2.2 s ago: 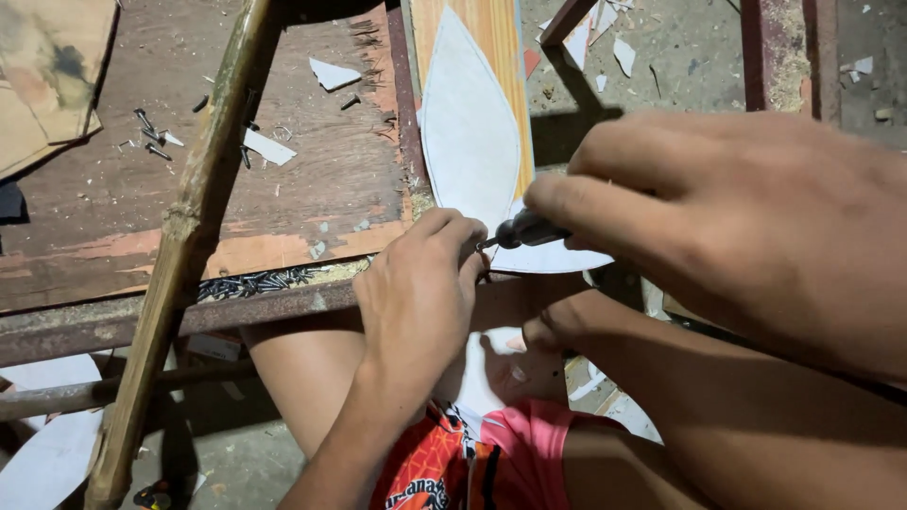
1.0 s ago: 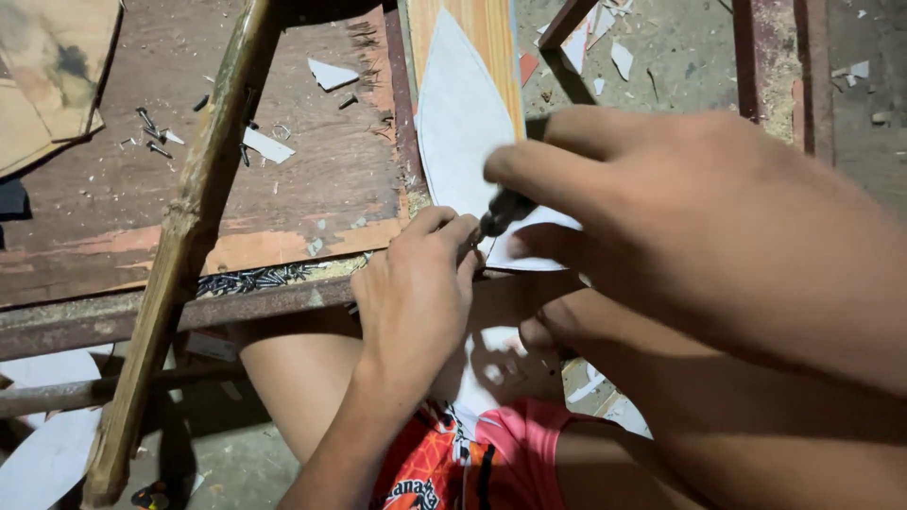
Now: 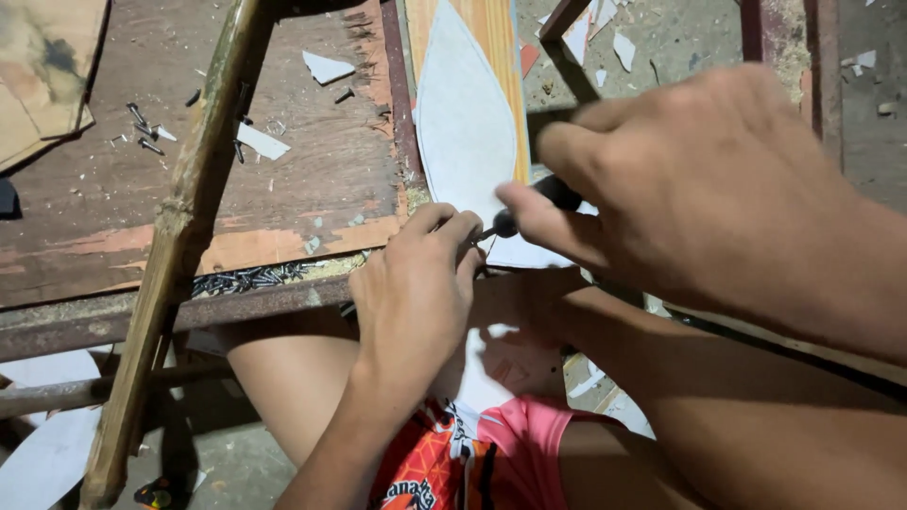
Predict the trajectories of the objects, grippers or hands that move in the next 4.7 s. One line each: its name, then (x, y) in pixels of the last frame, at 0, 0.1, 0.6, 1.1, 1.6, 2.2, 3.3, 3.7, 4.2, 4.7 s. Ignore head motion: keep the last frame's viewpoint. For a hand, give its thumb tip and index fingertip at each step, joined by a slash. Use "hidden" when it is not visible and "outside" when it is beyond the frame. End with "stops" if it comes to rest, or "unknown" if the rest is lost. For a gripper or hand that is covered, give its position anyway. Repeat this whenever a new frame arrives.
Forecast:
black-handled screwdriver: (546, 200) (512, 206) (537, 210) (505, 226) (515, 231) (536, 224) (544, 223) (541, 234) (542, 209) (526, 205)
right hand: (515, 204)/(611, 197) (536, 256)/(544, 191) (557, 237)/(563, 194) (531, 289)/(540, 199) (538, 308)/(534, 204) (537, 247)/(626, 206) (515, 208)/(639, 225) (522, 234)/(627, 231) (516, 199)/(668, 207) (531, 226)/(554, 177)

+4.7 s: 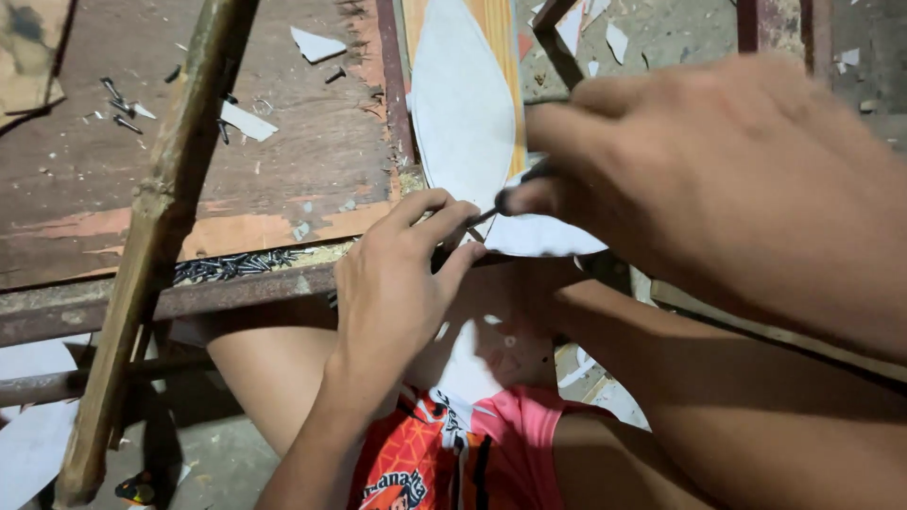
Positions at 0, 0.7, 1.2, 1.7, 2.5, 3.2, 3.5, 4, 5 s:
black-handled screwdriver: (524, 187) (552, 215) (564, 197) (528, 182) (536, 201) (534, 187) (548, 181) (531, 160) (543, 155)
white leaf-shaped cutout: (462, 96) (468, 100) (473, 97) (472, 98) (471, 116) stops
right hand: (530, 209)/(554, 158) (509, 232)/(619, 213) (518, 226)/(645, 190) (515, 196)/(640, 181) (519, 232)/(593, 184) (564, 152)/(610, 130) (554, 188)/(604, 160) (547, 201)/(630, 141) (568, 178)/(595, 113)

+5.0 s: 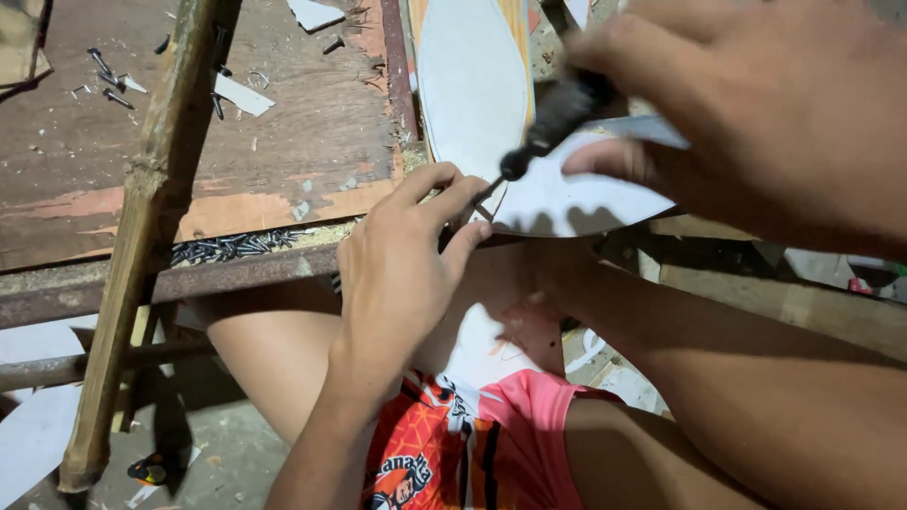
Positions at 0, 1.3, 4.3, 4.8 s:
black-handled screwdriver: (550, 125) (568, 169) hidden hidden
white leaf-shaped cutout: (472, 79) (472, 92) (508, 90) (513, 90)
white leaf-shaped cutout: (584, 187) (584, 187) (587, 179) (606, 178)
left hand: (483, 225)/(482, 192) (441, 229)/(430, 208) (501, 207)/(504, 180) (535, 206)/(535, 176)
right hand: (576, 150)/(607, 78) (561, 182)/(601, 133) unknown

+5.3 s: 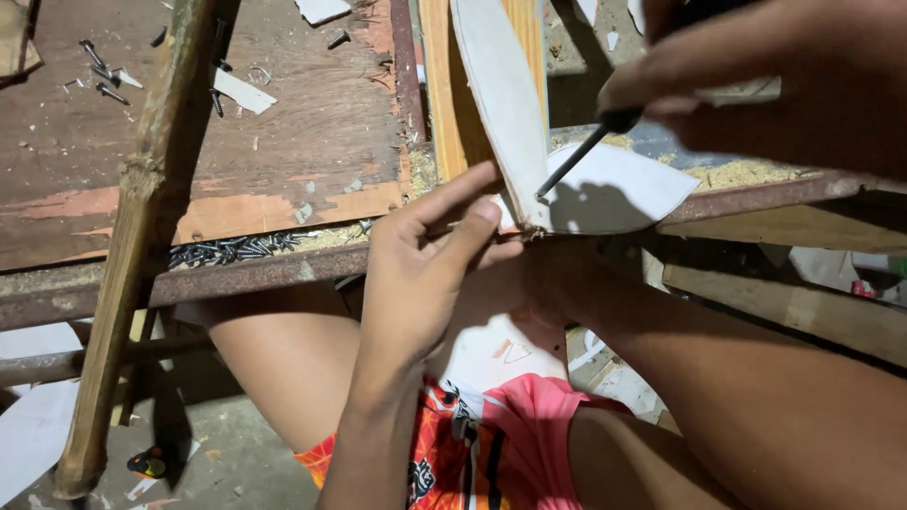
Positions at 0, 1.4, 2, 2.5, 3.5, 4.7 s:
black-handled screwdriver: (621, 116) (567, 193) (560, 189) (549, 190) (581, 192) (559, 198)
white leaf-shaped cutout: (502, 93) (480, 93) (513, 86) (463, 76) (520, 108) (460, 64)
white leaf-shaped cutout: (612, 188) (545, 177) stops
left hand: (495, 207)/(494, 166) (471, 199)/(464, 204) (470, 239)/(459, 186) (475, 233)/(457, 167) outside (507, 154)/(473, 63)
right hand: (650, 122)/(607, 88) (532, 276)/(592, 208) (537, 277)/(533, 171) (525, 302)/(526, 182) (585, 238)/(573, 185) (579, 245)/(557, 204)

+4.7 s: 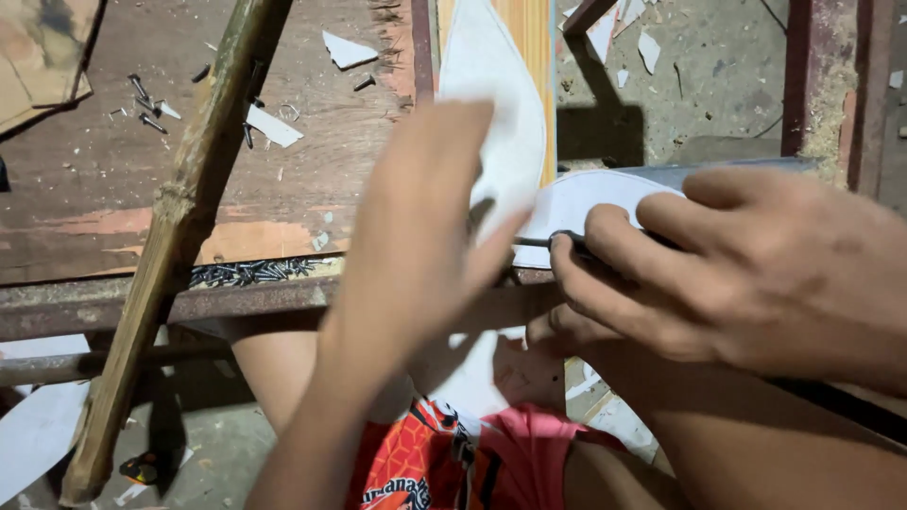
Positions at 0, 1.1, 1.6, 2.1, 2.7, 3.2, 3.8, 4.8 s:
black-handled screwdriver: (574, 245) (559, 230) (558, 219) (542, 226) (567, 239) (584, 228) (561, 242) (605, 225)
white leaf-shaped cutout: (496, 99) (496, 99) (475, 118) (472, 118) (468, 120) (475, 124) (490, 130) (490, 130)
left hand: (526, 199)/(500, 116) (510, 263)/(487, 211) (497, 262)/(487, 206) (485, 277)/(486, 211) (488, 265)/(481, 211) (503, 272)/(480, 215) (477, 272)/(458, 267) (444, 177)/(438, 162)
right hand: (591, 290)/(572, 250) (578, 274)/(546, 219) (599, 215)/(574, 221) (596, 219)/(590, 200) (580, 250)/(565, 233) (585, 259)/(569, 235) (602, 263)/(575, 242) (625, 256)/(595, 192)

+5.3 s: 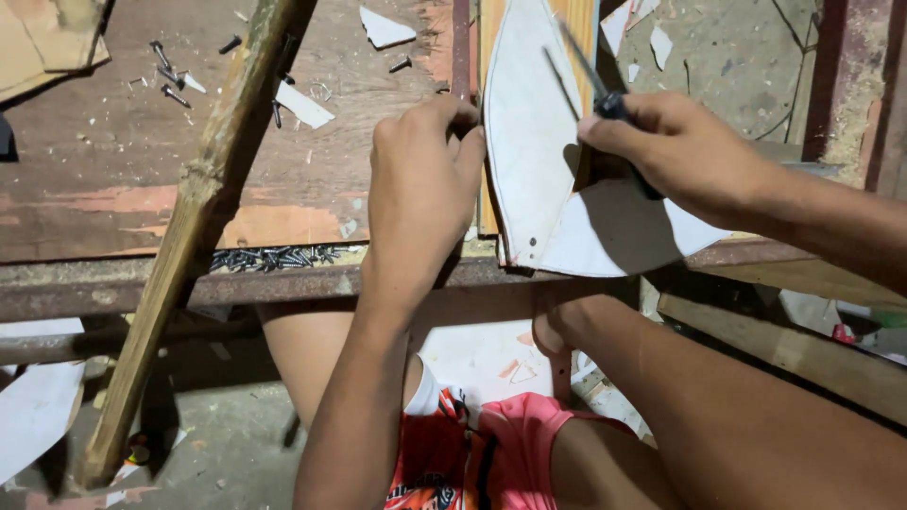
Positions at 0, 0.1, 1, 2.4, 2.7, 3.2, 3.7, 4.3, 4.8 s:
black-handled screwdriver: (611, 108) (610, 103) (589, 237) (611, 233) (646, 230) (601, 239) (341, 264) (404, 257) (414, 261)
left hand: (465, 134)/(484, 126) (460, 143)/(484, 136) (463, 141)/(474, 84) (549, 283)/(524, 212) (544, 268)/(531, 223) (548, 273)/(520, 210) (385, 233)/(382, 213) (440, 242)/(442, 243) (445, 241)/(465, 277)
right hand: (585, 128)/(603, 160) (580, 115)/(584, 173) (570, 278)/(617, 225) (600, 276)/(619, 214) (649, 260)/(675, 205) (633, 256)/(623, 220) (479, 197)/(481, 186) (547, 242)/(540, 170) (552, 235)/(545, 173)

